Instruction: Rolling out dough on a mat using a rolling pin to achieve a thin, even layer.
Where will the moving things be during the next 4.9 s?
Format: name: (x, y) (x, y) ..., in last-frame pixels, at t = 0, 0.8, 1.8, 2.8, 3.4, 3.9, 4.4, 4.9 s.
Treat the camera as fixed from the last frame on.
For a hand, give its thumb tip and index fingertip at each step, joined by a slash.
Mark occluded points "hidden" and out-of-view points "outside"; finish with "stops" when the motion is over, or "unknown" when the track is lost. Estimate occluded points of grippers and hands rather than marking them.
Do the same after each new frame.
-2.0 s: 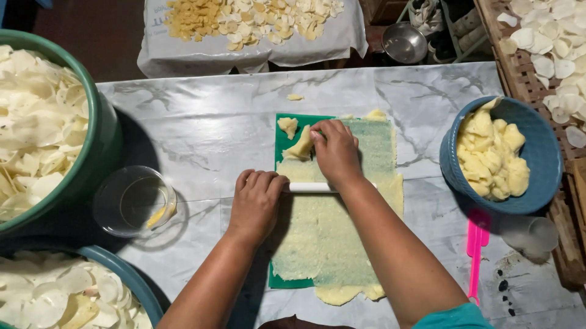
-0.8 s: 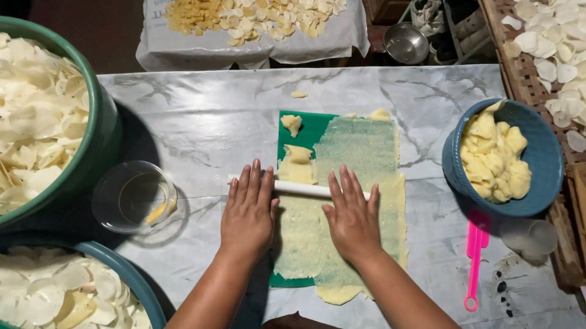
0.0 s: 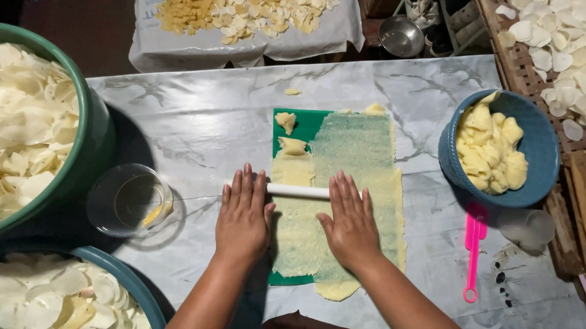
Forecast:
white rolling pin: (295, 191) (294, 158) (296, 135) (296, 162) (288, 130) (291, 131) (288, 126) (291, 126)
small lump of yellow dough: (286, 121) (286, 121) (286, 121) (286, 121) (286, 121) (286, 121) (285, 52) (321, 119)
left hand: (271, 203)/(261, 172) (272, 156)/(257, 133) (271, 127)/(261, 104) (275, 176)/(257, 148) (269, 106)/(252, 85) (265, 108)/(251, 90) (264, 98)/(248, 79) (280, 115)/(265, 113)
right hand: (319, 213)/(333, 178) (313, 162)/(330, 136) (324, 143)/(324, 114) (317, 189)/(333, 157) (301, 112)/(324, 89) (302, 113)/(324, 94) (283, 92)/(290, 85) (323, 144)/(318, 140)

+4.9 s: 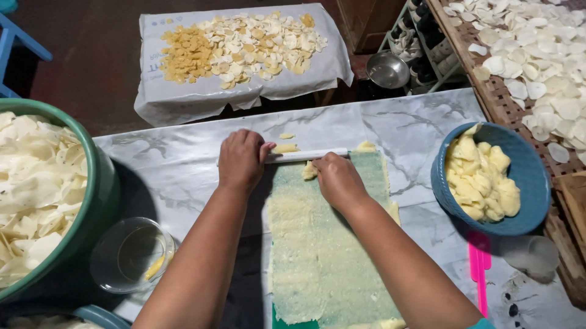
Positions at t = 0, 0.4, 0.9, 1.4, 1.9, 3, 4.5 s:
white rolling pin: (286, 157) (286, 158) (307, 172) (301, 179) (302, 172) (296, 156) (291, 170)
small lump of yellow dough: (309, 170) (308, 145) stops
left hand: (274, 147)/(259, 146) (259, 165)/(260, 155) (277, 174)/(282, 164) (282, 187)/(283, 162) (282, 173)/(272, 146) (276, 129)/(258, 106) (279, 165)/(258, 142)
right hand: (319, 172)/(314, 168) (329, 166)/(320, 152) (347, 181)/(340, 157) (323, 195)/(343, 166) (319, 177)/(341, 150) (315, 136)/(328, 110) (280, 160)/(277, 143)

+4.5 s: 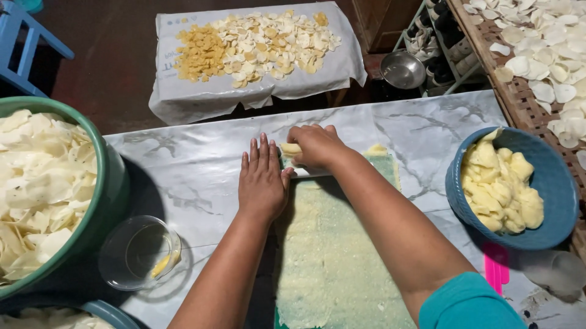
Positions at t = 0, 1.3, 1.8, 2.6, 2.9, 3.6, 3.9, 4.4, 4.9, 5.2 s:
white rolling pin: (305, 173) (324, 165) (323, 172) (317, 173) (313, 155) (321, 179) (310, 177) (312, 168) (314, 209) (305, 234)
left hand: (293, 168)/(272, 144) (303, 173)/(303, 162) (308, 170)/(297, 146) (302, 171)/(291, 145) (298, 130)/(282, 105) (298, 168)/(280, 141) (271, 124)/(274, 115) (242, 211)/(237, 186) (232, 201)/(218, 176) (269, 198)/(257, 174)
right hand: (294, 162)/(291, 145) (366, 170)/(350, 154) (343, 179)/(353, 153) (335, 184)/(356, 155) (327, 132)/(347, 109) (337, 148)/(335, 133) (342, 196)/(339, 182) (335, 220)/(335, 217) (340, 228)/(343, 213) (332, 166)/(326, 154)

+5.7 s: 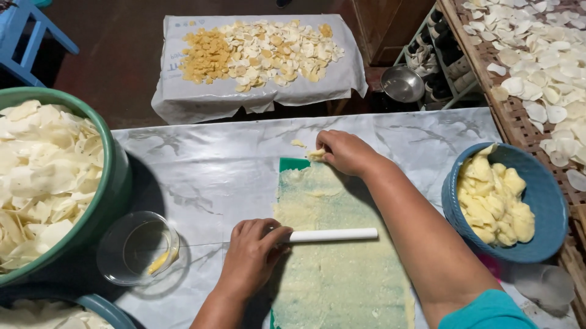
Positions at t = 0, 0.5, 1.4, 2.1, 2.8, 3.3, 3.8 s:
white rolling pin: (309, 236) (308, 236) (296, 188) (298, 170) (305, 165) (304, 166) (300, 153)
small lump of yellow dough: (317, 154) (323, 119) (299, 166) (299, 166) hidden hidden hidden
left hand: (288, 249)/(289, 232) (281, 242)/(282, 230) (264, 197)/(266, 183) (273, 166)/(270, 147) (270, 167)/(274, 158) (281, 164)/(275, 143) (278, 136)/(269, 116)
right hand: (326, 156)/(321, 151) (331, 127)/(329, 113) (317, 183)/(323, 175) (318, 163)/(325, 142) (335, 172)/(327, 157) (322, 169)/(331, 143) (314, 140)/(335, 117)

